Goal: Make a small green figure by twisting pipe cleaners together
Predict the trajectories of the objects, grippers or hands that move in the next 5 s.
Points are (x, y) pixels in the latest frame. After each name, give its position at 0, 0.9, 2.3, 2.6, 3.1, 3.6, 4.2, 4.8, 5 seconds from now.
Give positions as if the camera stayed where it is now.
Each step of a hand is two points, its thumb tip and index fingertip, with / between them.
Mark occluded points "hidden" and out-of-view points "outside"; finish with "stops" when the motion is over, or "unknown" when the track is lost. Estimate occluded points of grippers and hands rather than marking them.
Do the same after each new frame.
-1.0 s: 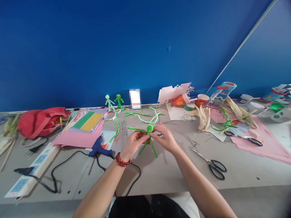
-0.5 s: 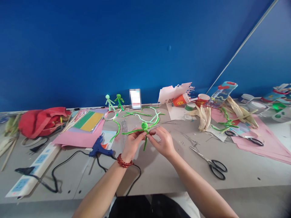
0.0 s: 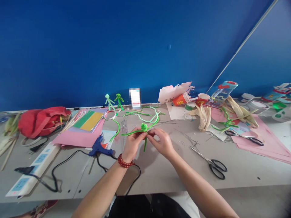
green pipe cleaner figure: (145, 132) (143, 131) (139, 129) (139, 129) (139, 129) (137, 128) (139, 129) (135, 127) (135, 127)
left hand: (147, 133)/(145, 132) (146, 132)/(144, 131) (142, 130)/(139, 130) (142, 130)/(139, 130) (142, 130)/(139, 131) (140, 128)/(138, 129) (142, 130)/(140, 129) (137, 127)/(137, 128) (137, 128)/(137, 128)
right hand: (149, 136)/(148, 138) (147, 136)/(148, 135) (144, 138)/(147, 140) (147, 138)/(147, 140) (148, 138)/(147, 142) (145, 140)/(147, 144) (148, 136)/(148, 139) (147, 137)/(155, 146) (148, 138)/(156, 147)

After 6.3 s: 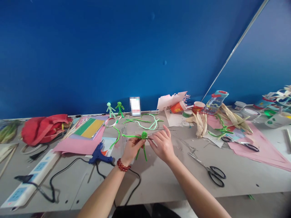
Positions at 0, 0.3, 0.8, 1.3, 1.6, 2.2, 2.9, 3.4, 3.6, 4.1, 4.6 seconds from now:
green pipe cleaner figure: (144, 139) (141, 137) (137, 136) (135, 134) (136, 133) (139, 137) (140, 140) (134, 137) (135, 138) (135, 139) (136, 142)
green pipe cleaner: (138, 121) (138, 121) (138, 121) (138, 121) (138, 121) (138, 121) (138, 121) (139, 115) (148, 114) (159, 133) (163, 154)
left hand: (146, 140)/(144, 144) (143, 138)/(142, 141) (139, 136)/(138, 138) (137, 134)/(136, 135) (138, 133)/(137, 134) (141, 137)/(141, 139) (141, 141)/(140, 141) (137, 138)/(136, 140) (136, 139)/(136, 139) (137, 139)/(137, 141) (137, 143)/(138, 142)
right hand: (150, 138)/(149, 139) (152, 137)/(150, 135) (152, 137)/(150, 137) (153, 136)/(152, 135) (155, 132)/(155, 130) (153, 134)/(153, 136) (149, 125)/(148, 126) (146, 119)/(146, 119) (151, 114)/(149, 115) (167, 122)/(168, 122) (153, 138)/(151, 138)

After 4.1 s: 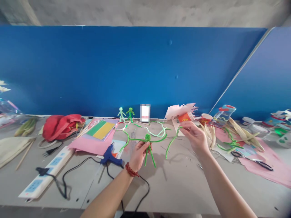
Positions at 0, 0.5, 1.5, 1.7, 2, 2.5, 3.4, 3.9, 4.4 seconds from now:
green pipe cleaner figure: (148, 142) (149, 145) (154, 148) stops
green pipe cleaner: (175, 137) (177, 159) (177, 146) (178, 145) (168, 151) (167, 150) stops
left hand: (150, 143)/(149, 144) (151, 146)/(151, 145) (154, 149)/(153, 149) (155, 149)/(154, 149) (155, 148)/(154, 148) (156, 148)/(156, 149) (157, 148)/(155, 149) stops
right hand: (181, 129)/(181, 129) (166, 143)/(163, 143) (161, 152)/(157, 153) (161, 152)/(157, 151) (161, 151)/(157, 151) (161, 151)/(158, 148) (159, 148)/(158, 150) stops

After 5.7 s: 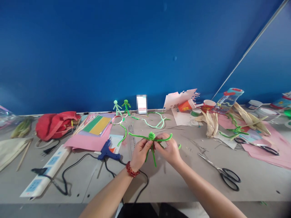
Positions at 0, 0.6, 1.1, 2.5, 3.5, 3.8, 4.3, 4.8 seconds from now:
green pipe cleaner figure: (152, 140) (150, 141) (150, 141) (151, 140) (148, 139) (146, 137) (144, 139) (148, 141)
green pipe cleaner: (172, 145) (173, 141) (172, 141) (171, 142) (169, 143) (163, 144) (157, 144) (156, 140)

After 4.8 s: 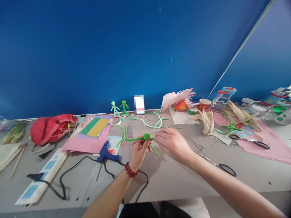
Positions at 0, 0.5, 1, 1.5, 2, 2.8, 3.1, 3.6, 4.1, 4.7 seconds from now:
green pipe cleaner: (155, 140) (163, 138) (178, 144) (179, 130) (178, 132) (180, 136) (177, 131) (175, 132) (173, 133) (168, 132)
left hand: (151, 139)/(150, 143) (153, 141)/(152, 143) (154, 145)/(153, 149) (150, 141)/(148, 143) (150, 141)/(150, 143) (149, 140)/(150, 139) (149, 139)/(148, 139) (149, 139)/(147, 139) (149, 139)/(148, 139) (148, 137)/(147, 142)
right hand: (158, 141)/(157, 143) (160, 137)/(159, 141) (156, 141)/(157, 140) (153, 140)/(150, 140) (153, 138)/(151, 141) (153, 137)/(152, 138) (152, 136)/(152, 138) (151, 137)/(152, 139) (152, 137)/(151, 141) (160, 143)/(154, 139)

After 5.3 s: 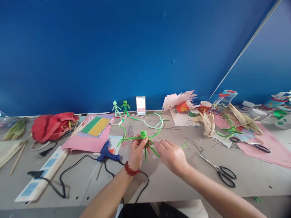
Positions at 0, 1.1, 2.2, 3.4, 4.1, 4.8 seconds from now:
green pipe cleaner figure: (144, 139) (148, 144) (150, 146) (146, 140) stops
green pipe cleaner: (177, 147) (172, 153) (156, 136) (162, 156) stops
left hand: (149, 138)/(146, 140) (151, 143)/(150, 145) (155, 147)/(152, 147) (150, 139)/(148, 140) (153, 143)/(150, 141) (152, 142)/(152, 140)
right hand: (158, 146)/(155, 146) (154, 144)/(159, 149) (157, 136)/(159, 139) (154, 140)/(155, 138) (155, 139)/(157, 139) (155, 139)/(156, 141)

